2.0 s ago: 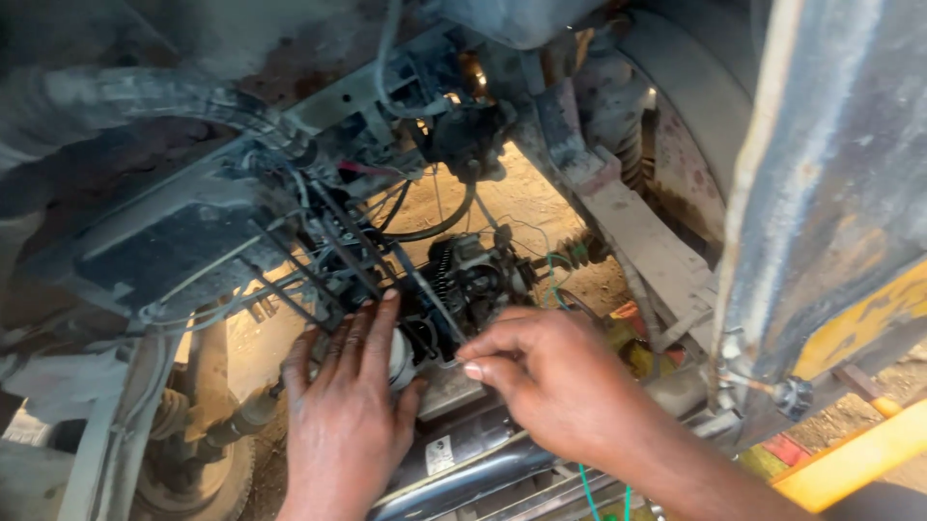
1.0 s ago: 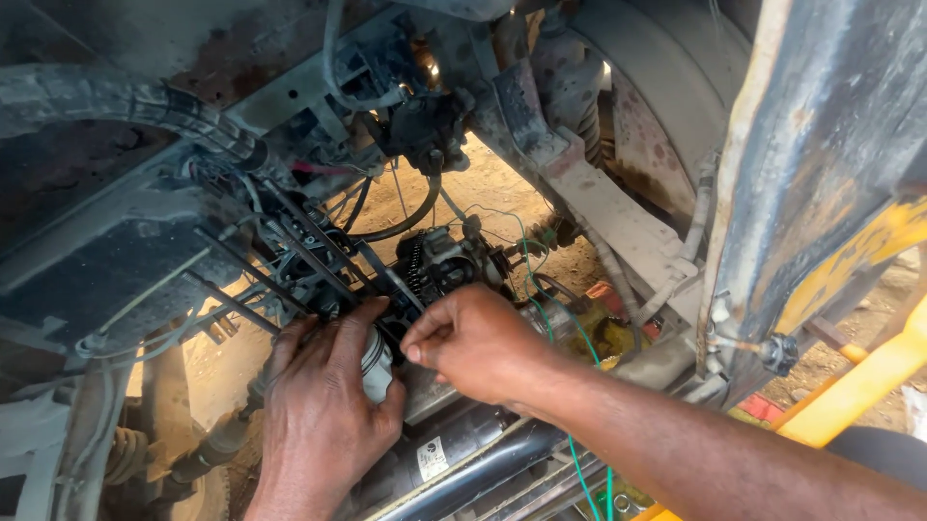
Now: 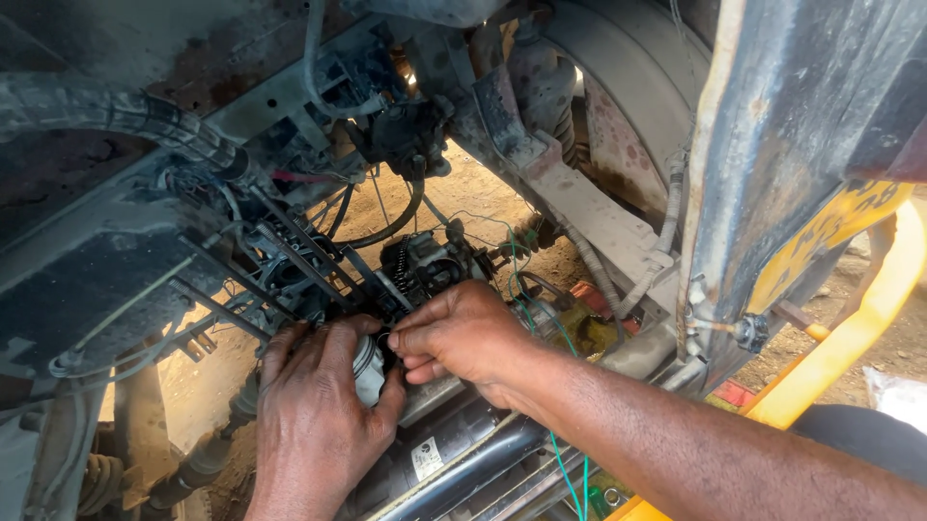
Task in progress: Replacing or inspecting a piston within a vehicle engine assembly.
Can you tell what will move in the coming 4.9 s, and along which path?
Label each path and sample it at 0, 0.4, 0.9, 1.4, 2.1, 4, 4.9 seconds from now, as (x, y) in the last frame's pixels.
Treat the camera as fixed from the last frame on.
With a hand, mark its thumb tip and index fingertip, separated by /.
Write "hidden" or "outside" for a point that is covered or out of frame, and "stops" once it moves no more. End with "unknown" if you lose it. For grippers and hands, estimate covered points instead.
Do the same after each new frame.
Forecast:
left hand: (394, 372)/(369, 323) (394, 368)/(369, 327) (395, 370)/(368, 328) (395, 368)/(369, 328) (394, 368)/(371, 332) (337, 388)/(339, 357) (342, 383)/(336, 356)
right hand: (394, 341)/(395, 341) (386, 345)/(393, 346) (385, 358)/(382, 351) (386, 351)/(389, 360) (381, 355)/(387, 353) (674, 457)/(661, 437) outside

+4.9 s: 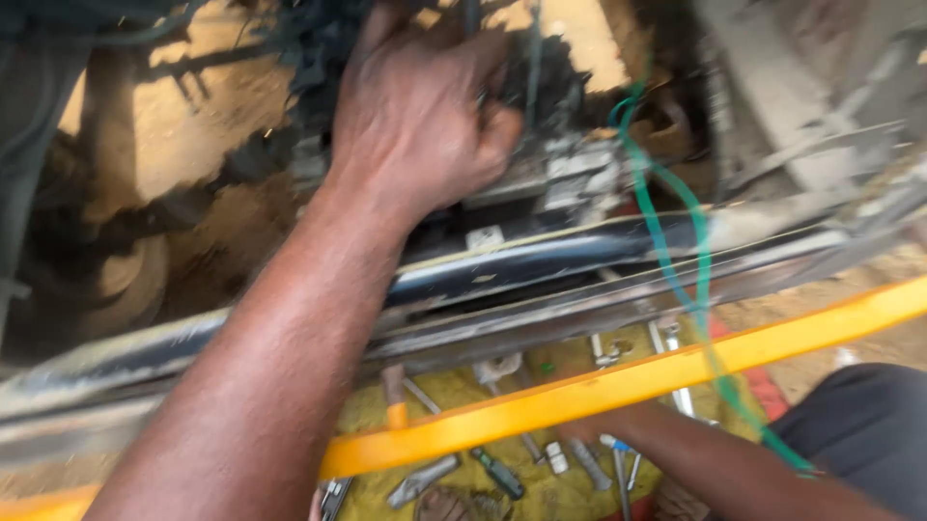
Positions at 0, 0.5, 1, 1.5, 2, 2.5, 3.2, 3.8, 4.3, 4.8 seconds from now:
small screwdriver: hidden hidden (642, 70) (628, 70) (625, 63) (623, 64) (609, 64) (603, 65) (598, 69) (595, 72)
left hand: (484, 110)/(492, 72) (576, 68)/(560, 30) (597, 73)/outside (598, 79)/(601, 10) (592, 82)/(599, 36) (590, 85)/(594, 40) (586, 84)/(589, 45) (585, 78)/(585, 41) (590, 78)/(586, 46) (598, 75)/(597, 40)
right hand: (550, 415)/(552, 408) outside/(906, 417) (677, 92)/(642, 100) (645, 75)/(641, 108) (641, 78)/(633, 102) (636, 79)/(627, 103) (628, 77)/(611, 93) (615, 74)/(584, 71) (610, 80)/(578, 76) (606, 77)/(577, 74)

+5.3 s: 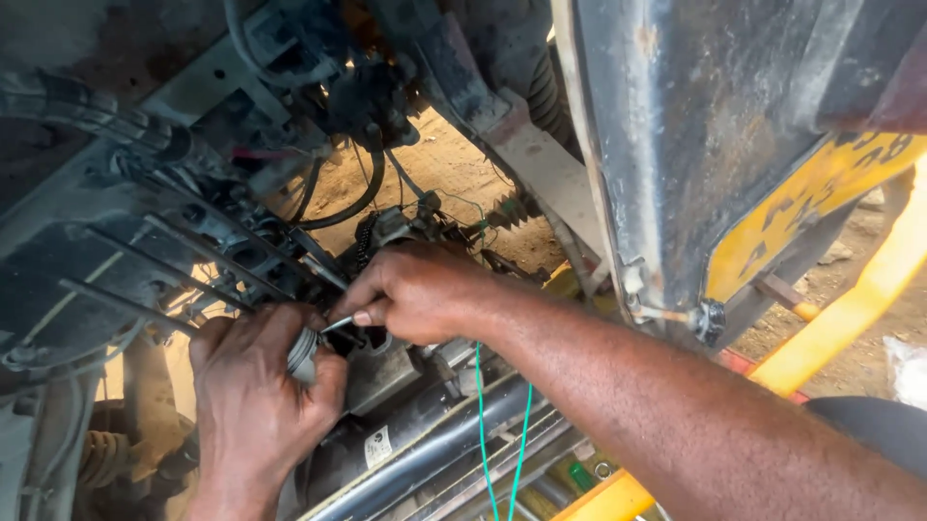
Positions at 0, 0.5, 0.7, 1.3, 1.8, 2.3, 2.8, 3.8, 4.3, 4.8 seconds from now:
silver piston: (304, 356) (303, 361) (301, 361) (305, 369) (291, 377) (288, 383) (295, 382) (296, 382) (295, 386) (299, 379)
left hand: (324, 350)/(314, 321) (323, 355)/(313, 331) (320, 355)/(312, 331) (318, 362)/(306, 337) (314, 366)/(300, 334) (312, 372)/(291, 345) (309, 388)/(298, 339) (314, 379)/(301, 338) (322, 365)/(308, 342) (331, 366)/(307, 345)
right hand: (354, 325)/(337, 327) (355, 329)/(335, 326) (354, 327)/(336, 325) (348, 335)/(335, 335) (325, 363)/(340, 360) (318, 358)/(324, 365) (323, 348)/(337, 348) (317, 354)/(326, 356) (315, 361)/(337, 357) (334, 355)/(343, 351)

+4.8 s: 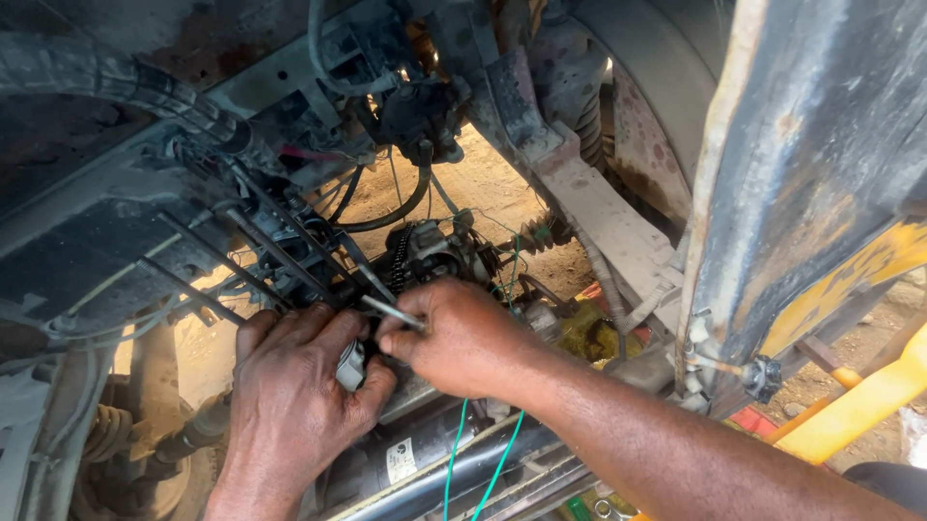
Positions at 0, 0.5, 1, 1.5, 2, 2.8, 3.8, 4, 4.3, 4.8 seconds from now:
silver piston: (350, 366) (352, 368) (351, 371) (357, 375) (355, 383) (354, 358) (359, 349) stops
small screwdriver: (401, 316) (393, 313) (383, 328) (361, 353) (363, 373) (417, 310) (421, 327) (419, 328) (416, 326) (407, 333)
left hand: (382, 357)/(362, 333) (380, 357)/(368, 327) (383, 365)/(370, 322) (368, 376)/(364, 336) (374, 372)/(360, 341) (370, 356)/(367, 331) (380, 357)/(374, 321) (380, 356)/(374, 320) (377, 356)/(372, 319) (376, 353)/(364, 304)
right hand: (385, 347)/(389, 344) (369, 357)/(390, 351) (366, 362)/(384, 354) (379, 369)/(389, 367) (387, 378)/(379, 366) (416, 337)/(409, 339) (433, 341)/(420, 333) (428, 347)/(416, 331) (420, 340)/(407, 333) (450, 346)/(431, 339)

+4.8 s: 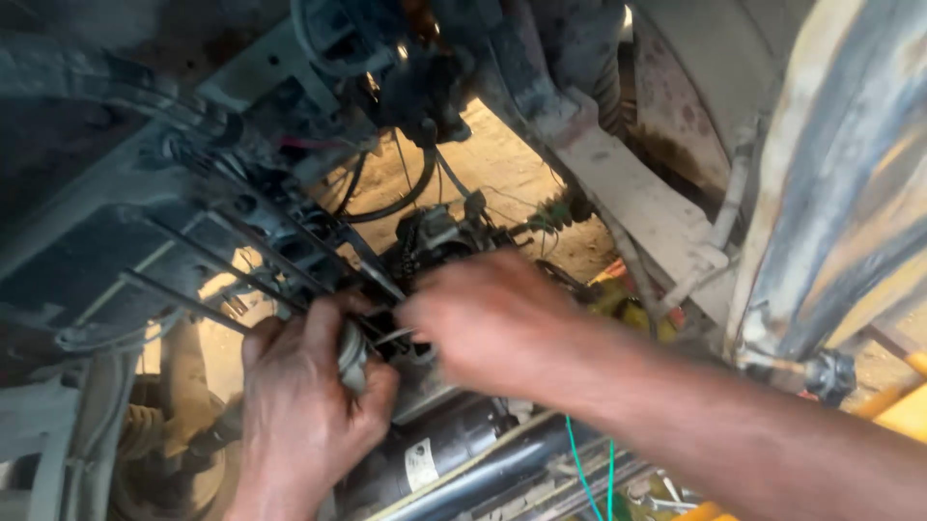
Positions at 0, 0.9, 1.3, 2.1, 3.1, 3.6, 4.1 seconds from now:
silver piston: (352, 356) (341, 363) (341, 366) (341, 373) (345, 370) (351, 375) (345, 381)
small screwdriver: (403, 333) (393, 335) (386, 339) (385, 351) (381, 356) (381, 344) hidden
left hand: (369, 357)/(352, 306) (364, 363)/(346, 319) (360, 362)/(342, 320) (364, 375)/(340, 339) (355, 373)/(344, 332) (358, 374)/(336, 330) (370, 376)/(338, 333)
right hand: (449, 344)/(429, 336) (404, 346)/(397, 331) (405, 342)/(393, 344) (417, 350)/(398, 349) (423, 360)/(395, 353) (443, 347)/(424, 350) (425, 357)/(416, 348)

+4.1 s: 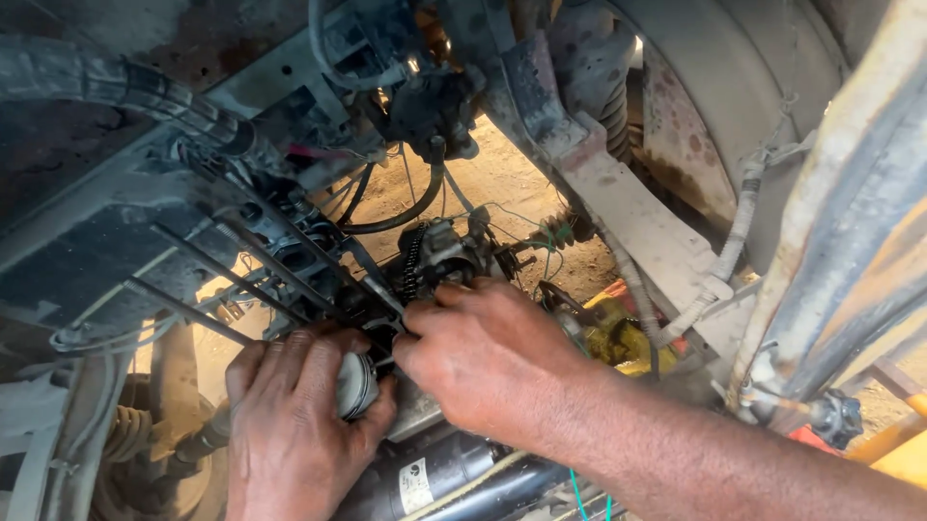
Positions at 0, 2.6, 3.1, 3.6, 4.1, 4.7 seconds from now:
silver piston: (356, 386) (362, 363) (362, 363) (362, 363) (362, 363) hidden
left hand: (389, 384)/(359, 339) (257, 423)/(309, 427) outside/(123, 453) (269, 497)/(197, 426) (259, 429)/(228, 428) (248, 412)/(243, 416)
right hand: (446, 368)/(435, 357) outside/(880, 490) outside (305, 446)/(269, 326) (320, 412)/(301, 309) (308, 386)/(305, 315)

